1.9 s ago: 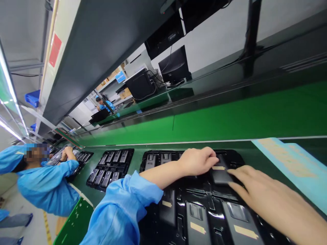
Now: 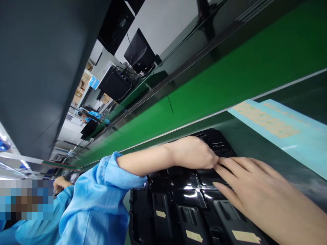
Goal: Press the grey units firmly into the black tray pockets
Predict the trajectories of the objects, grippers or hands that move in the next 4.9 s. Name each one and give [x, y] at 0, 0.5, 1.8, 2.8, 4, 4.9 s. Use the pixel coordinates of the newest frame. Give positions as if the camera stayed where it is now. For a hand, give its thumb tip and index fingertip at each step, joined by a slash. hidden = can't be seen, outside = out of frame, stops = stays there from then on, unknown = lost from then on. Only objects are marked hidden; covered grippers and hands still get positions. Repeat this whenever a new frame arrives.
yellow tape strip: hidden hidden hidden hidden outside [151, 239]
left hand: [210, 157]/[200, 160] [202, 157]/[193, 158] [203, 157]/[198, 157] [194, 161]/[188, 164] [168, 226]/[158, 230] [148, 205]/[154, 222]
right hand: [223, 177]/[213, 168] [224, 177]/[213, 170] [220, 180]/[212, 167] [221, 178]/[211, 165] outside [150, 239]/[162, 242]

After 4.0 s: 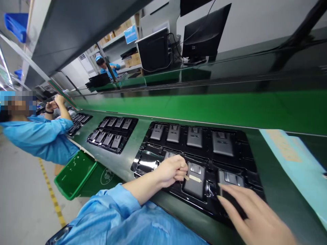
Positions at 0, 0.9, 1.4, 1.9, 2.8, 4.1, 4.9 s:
yellow tape strip: [186, 178] [172, 167] hidden hidden hidden hidden hidden
left hand: [190, 165]/[181, 164] [178, 149]/[176, 160] [183, 149]/[185, 164] [186, 155]/[187, 164] [226, 187]/[218, 189] [242, 199]/[234, 197] [247, 199]/[235, 195]
right hand: [225, 198]/[221, 186] [179, 164]/[181, 170] [187, 167]/[184, 164] [190, 167]/[186, 165] [240, 210]/[241, 196] [251, 219]/[234, 203] [259, 219]/[236, 201]

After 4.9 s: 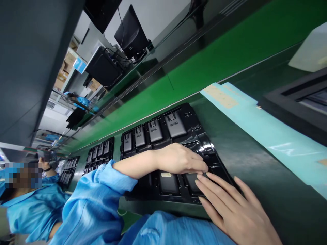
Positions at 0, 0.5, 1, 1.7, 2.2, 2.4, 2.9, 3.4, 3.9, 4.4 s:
yellow tape strip: hidden hidden [165, 176] [148, 176] [138, 176] hidden hidden hidden hidden hidden
left hand: [203, 173]/[200, 172] [196, 172]/[192, 172] [162, 177]/[159, 181] [141, 191]/[154, 191] [131, 170]/[140, 175] [143, 165]/[142, 173] [167, 172]/[172, 177] [171, 177]/[170, 177] [161, 179]/[159, 178] [131, 194]/[137, 196]
right hand: [208, 192]/[193, 182] [206, 193]/[190, 182] [203, 198]/[192, 182] [152, 201]/[146, 204] [160, 183]/[159, 181] [163, 187]/[166, 181] [169, 198]/[164, 190] [171, 201]/[164, 195] [171, 202]/[165, 194] [149, 201]/[141, 200]

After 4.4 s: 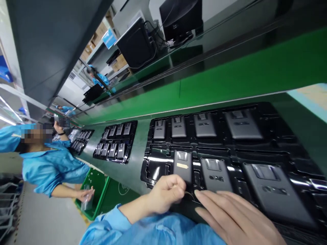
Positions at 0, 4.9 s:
left hand: [182, 190]/[177, 192] [128, 135]/[127, 136]

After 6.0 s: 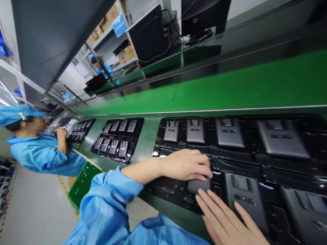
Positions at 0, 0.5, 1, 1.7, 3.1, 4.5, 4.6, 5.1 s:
left hand: [208, 180]/[207, 178] [209, 180]/[203, 180] [205, 178]/[201, 179] [202, 176]/[201, 181] [205, 181]/[197, 178] [189, 175]/[196, 179] [192, 178]/[196, 180] [205, 182]/[199, 180]
right hand: [209, 218]/[197, 195] [221, 224]/[199, 199] [221, 226]/[198, 200] [222, 225]/[206, 197] [225, 225]/[209, 197] [225, 226]/[198, 204] [222, 225]/[198, 205] [224, 224]/[199, 205]

